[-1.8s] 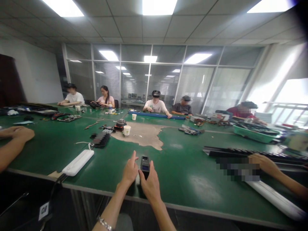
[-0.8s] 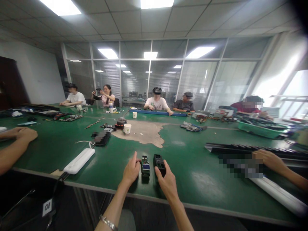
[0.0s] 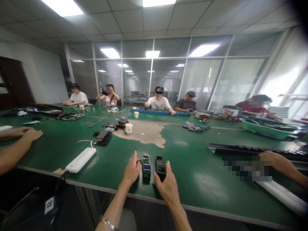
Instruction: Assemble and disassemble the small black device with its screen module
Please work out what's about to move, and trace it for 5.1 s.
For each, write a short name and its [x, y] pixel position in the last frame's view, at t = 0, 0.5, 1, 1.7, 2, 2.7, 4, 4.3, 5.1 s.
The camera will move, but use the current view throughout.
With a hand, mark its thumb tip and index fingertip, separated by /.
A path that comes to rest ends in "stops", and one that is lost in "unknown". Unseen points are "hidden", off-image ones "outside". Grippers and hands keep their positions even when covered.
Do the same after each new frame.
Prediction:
black plastic device casing: [160, 166] [150, 159] [146, 161] [146, 163] [146, 163] [162, 165] [148, 159] [148, 155] [147, 162]
right hand: [157, 173]/[169, 162] [149, 163]/[158, 152] [144, 165]/[152, 155] [144, 170]/[152, 159] [143, 169]/[152, 161] [160, 170]/[168, 162] [147, 162]/[156, 153] [146, 159]/[155, 151] [144, 165]/[154, 156]

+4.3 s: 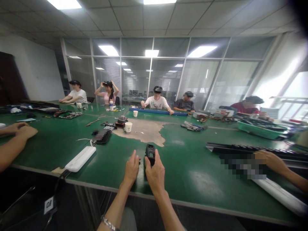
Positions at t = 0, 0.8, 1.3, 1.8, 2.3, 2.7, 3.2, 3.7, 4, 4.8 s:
black plastic device casing: [150, 154] [148, 160] [148, 161] [156, 154] [163, 163] [163, 164] [164, 164] [151, 156] [149, 157] [148, 160]
right hand: [148, 158]/[156, 150] [146, 164]/[155, 155] [146, 166]/[155, 159] [155, 160]/[161, 153] [162, 169]/[169, 162] [160, 168]/[172, 161] [163, 168]/[169, 161] [150, 158]/[155, 151] [148, 160]/[154, 153] [147, 167]/[155, 156]

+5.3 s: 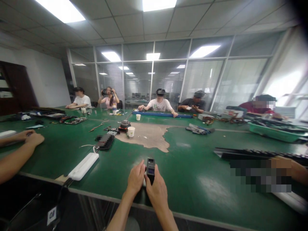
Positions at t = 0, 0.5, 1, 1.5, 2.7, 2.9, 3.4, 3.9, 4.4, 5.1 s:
black plastic device casing: [151, 169] [154, 162] [170, 172] [170, 173] [154, 163] [151, 165] [151, 169] [151, 169] [156, 164] [167, 172]
right hand: [149, 176]/[155, 165] [152, 166]/[160, 157] [169, 175]/[177, 167] [169, 178]/[175, 168] [153, 165]/[159, 156] [149, 168]/[155, 158] [148, 175]/[157, 163] [150, 175]/[156, 164] [154, 168]/[162, 159] [165, 177]/[172, 166]

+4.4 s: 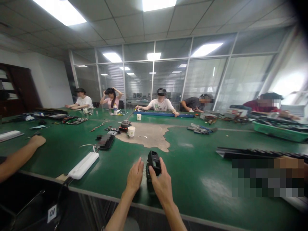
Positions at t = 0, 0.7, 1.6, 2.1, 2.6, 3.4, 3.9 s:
black plastic device casing: [154, 163] [167, 171] [166, 168] [152, 164] [150, 169] stops
right hand: [153, 167]/[161, 158] [164, 177]/[172, 166] [164, 173]/[174, 163] [150, 168]/[158, 157] [148, 176]/[156, 163] [147, 175]/[157, 163] [148, 173]/[156, 163]

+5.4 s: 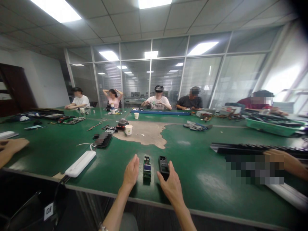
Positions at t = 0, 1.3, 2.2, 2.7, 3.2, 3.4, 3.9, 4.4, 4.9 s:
black plastic device casing: [164, 167] [146, 164] [147, 163] [161, 166] [162, 167] [162, 167] [162, 166] [147, 162] [146, 166]
right hand: [160, 172]/[171, 162] [144, 168]/[150, 157] [144, 167]/[152, 158] [159, 169]/[166, 161] [159, 173]/[168, 163] [159, 172]/[170, 163] [160, 171]/[169, 161] [145, 166]/[152, 154] [144, 173]/[152, 160]

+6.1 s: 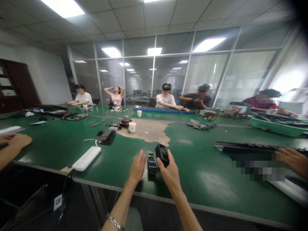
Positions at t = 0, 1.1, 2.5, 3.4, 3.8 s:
black plastic device casing: [162, 155] [169, 165] [152, 160] [153, 161] [165, 161]
right hand: [159, 159]/[169, 150] [166, 169]/[176, 158] [150, 166]/[156, 154] [150, 166]/[157, 155] [163, 165]/[170, 155]

